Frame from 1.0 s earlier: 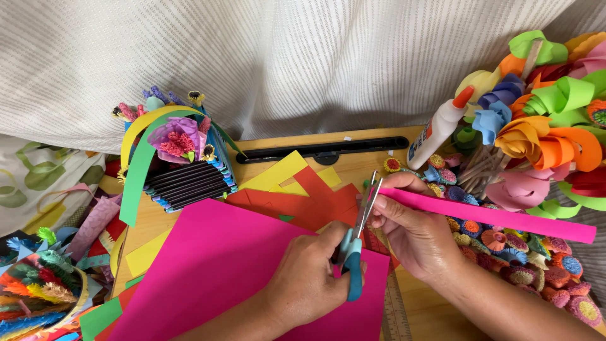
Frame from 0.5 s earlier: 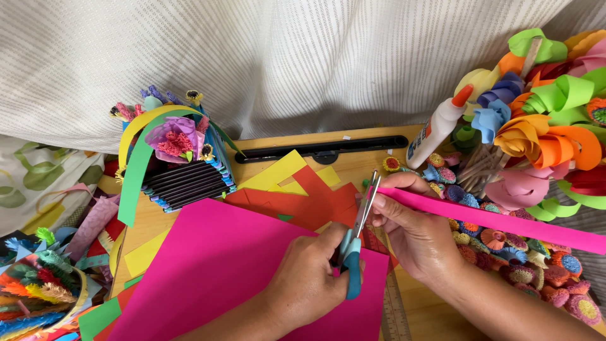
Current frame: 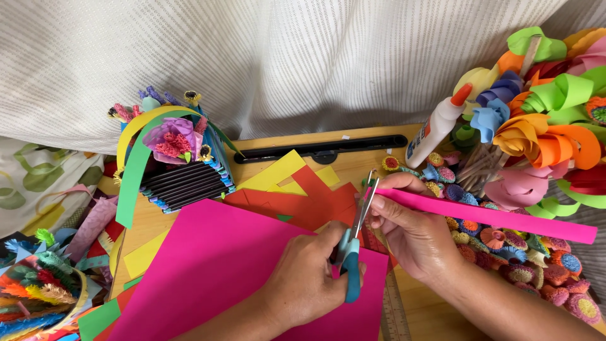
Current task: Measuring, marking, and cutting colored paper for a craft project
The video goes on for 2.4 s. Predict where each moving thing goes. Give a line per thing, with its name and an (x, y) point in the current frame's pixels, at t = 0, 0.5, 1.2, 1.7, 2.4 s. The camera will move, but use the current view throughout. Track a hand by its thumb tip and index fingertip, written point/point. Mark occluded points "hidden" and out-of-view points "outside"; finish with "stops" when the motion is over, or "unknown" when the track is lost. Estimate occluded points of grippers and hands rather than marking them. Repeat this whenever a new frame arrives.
long pink paper strip: (486, 216) (487, 217) (485, 215) (474, 210) (480, 212)
left hand: (361, 269)/(350, 253) (354, 267)/(350, 256) (354, 268)/(350, 254) (360, 268)/(350, 253) (350, 265)/(348, 254)

